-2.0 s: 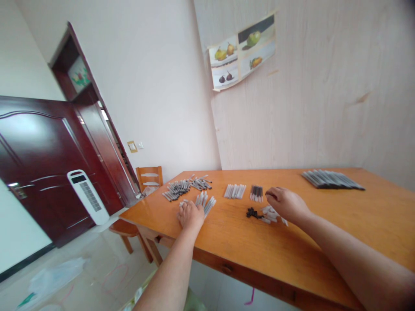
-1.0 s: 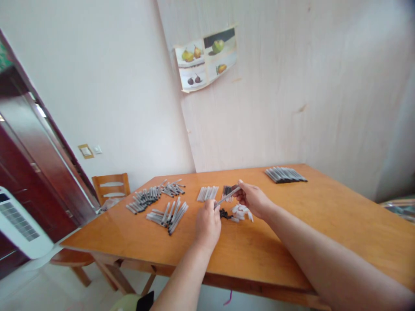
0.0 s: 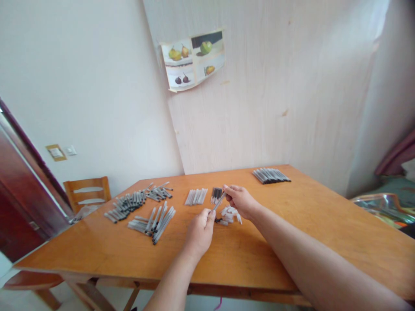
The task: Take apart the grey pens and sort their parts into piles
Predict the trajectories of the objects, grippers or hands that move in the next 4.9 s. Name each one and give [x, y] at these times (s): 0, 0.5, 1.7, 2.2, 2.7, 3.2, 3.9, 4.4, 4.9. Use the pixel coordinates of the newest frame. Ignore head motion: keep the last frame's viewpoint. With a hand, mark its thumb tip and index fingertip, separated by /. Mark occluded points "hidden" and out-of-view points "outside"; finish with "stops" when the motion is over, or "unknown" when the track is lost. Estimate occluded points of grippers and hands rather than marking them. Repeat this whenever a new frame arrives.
grey pen with translucent barrel: [217, 205] [215, 206] [195, 201] [194, 202] [191, 204] stops
translucent pen cap: [224, 194] [223, 195] [238, 205] [238, 206] hidden hidden hidden hidden hidden
left hand: [214, 213]/[215, 220] [212, 212]/[215, 220] [196, 207]/[200, 212] [195, 208]/[198, 210] [194, 209]/[195, 208] [198, 209]/[199, 208] stops
right hand: [223, 186]/[228, 195] [226, 182]/[229, 192] [240, 202]/[237, 203] [240, 203]/[237, 205] [224, 203]/[224, 206] [205, 216]/[209, 225] [208, 217]/[209, 222] [208, 219]/[211, 219] [209, 217]/[211, 222]

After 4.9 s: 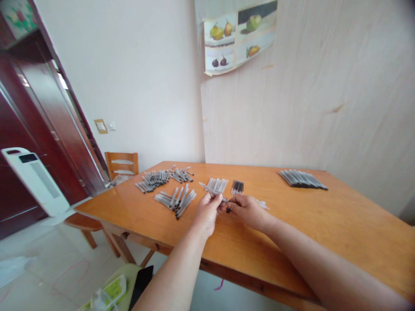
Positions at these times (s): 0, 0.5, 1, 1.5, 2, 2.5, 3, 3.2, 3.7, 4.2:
black pen tip: [228, 202] [227, 202] [228, 201] [228, 202] [227, 202] [227, 201] [227, 202] [227, 202] [228, 203] [239, 198]
right hand: [230, 205]/[232, 211] [229, 204]/[232, 211] [228, 205]/[232, 208] [230, 205]/[231, 207] [230, 206]/[231, 207] [230, 206]/[231, 208] [229, 205]/[230, 208] [230, 204]/[231, 210] [231, 206]/[231, 207] [240, 199]/[240, 202]

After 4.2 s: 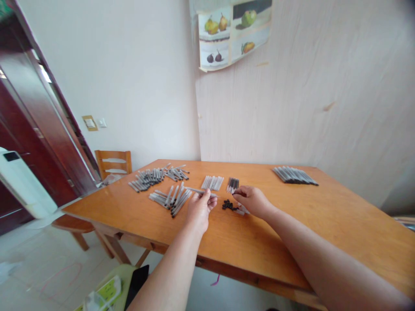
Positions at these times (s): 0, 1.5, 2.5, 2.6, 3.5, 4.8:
grey pen with translucent barrel: [200, 191] [204, 191] [196, 191] [195, 190] [199, 189] [210, 191]
black ink refill: [216, 194] [223, 199] [236, 186] [239, 181] [236, 185] hidden
right hand: [235, 196]/[235, 199] [227, 200]/[226, 203] [250, 192]/[249, 195] [251, 187]/[251, 191] [237, 187]/[239, 189] [214, 188]/[216, 190]

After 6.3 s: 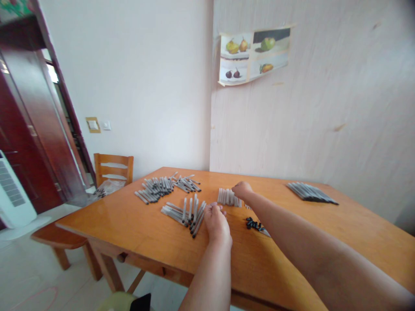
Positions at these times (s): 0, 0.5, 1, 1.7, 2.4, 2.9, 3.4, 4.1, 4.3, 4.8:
grey pen with translucent barrel: hidden hidden hidden [204, 221] [204, 221] [211, 224] [223, 219] [247, 211] [257, 214] [262, 215]
translucent pen cap: hidden hidden hidden hidden hidden hidden [226, 212] [250, 207] [260, 210] [264, 210]
left hand: [217, 206]/[217, 205] [217, 205]/[218, 205] [218, 204]/[218, 205] [223, 205]/[222, 206] [222, 215]/[216, 208] [221, 216]/[217, 208] [219, 219]/[217, 211] [241, 216]/[242, 211] [250, 218]/[252, 213] [255, 217]/[253, 216]
right hand: [233, 191]/[235, 194] [244, 195]/[244, 200] [245, 196]/[244, 199] [280, 202]/[281, 211] [278, 202]/[282, 213] [277, 203]/[282, 214] [277, 203]/[282, 214] [268, 204]/[266, 212] [266, 205]/[263, 215] [270, 203]/[271, 214]

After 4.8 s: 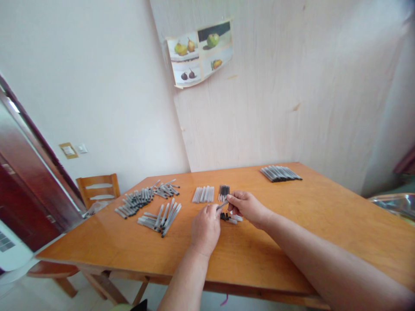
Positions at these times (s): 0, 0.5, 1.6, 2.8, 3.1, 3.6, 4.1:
grey pen with translucent barrel: [217, 209] [208, 209] [198, 206] stops
translucent pen cap: [225, 203] [243, 181] [241, 205] hidden hidden hidden hidden
black pen tip: hidden hidden [209, 220] [218, 213] stops
left hand: [219, 211]/[219, 210] [212, 209]/[214, 211] [202, 205]/[199, 202] [206, 204]/[203, 204] [205, 203]/[203, 204] [206, 204]/[205, 201] [207, 202]/[205, 206]
right hand: [226, 196]/[230, 206] [242, 180]/[243, 188] [241, 202]/[242, 206] [222, 215]/[225, 222] [222, 213]/[225, 221] [217, 209]/[222, 217] [220, 212]/[222, 216]

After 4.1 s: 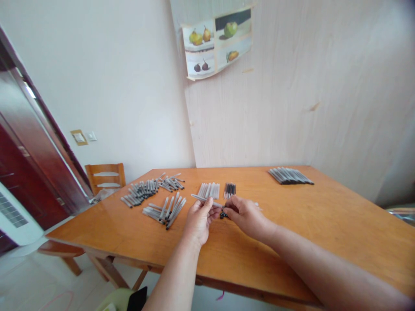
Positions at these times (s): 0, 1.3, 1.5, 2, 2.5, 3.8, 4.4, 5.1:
grey pen with translucent barrel: [207, 201] [208, 200] [206, 201] [207, 201] [207, 202] [201, 204] stops
black pen tip: [223, 207] [225, 206] [224, 207] [224, 206] [224, 207] [232, 213] [233, 214] hidden
left hand: [214, 199]/[212, 202] [216, 199]/[214, 201] [216, 199]/[214, 200] [216, 199]/[214, 201] [216, 200]/[213, 201] [204, 198]/[205, 203] [206, 199]/[207, 203] [203, 198]/[203, 202]
right hand: [226, 210]/[229, 214] [227, 207]/[229, 216] [226, 209]/[228, 212] [227, 207]/[228, 215] [225, 210]/[227, 212] [235, 213]/[234, 214] [234, 210]/[234, 213] [233, 209]/[235, 214]

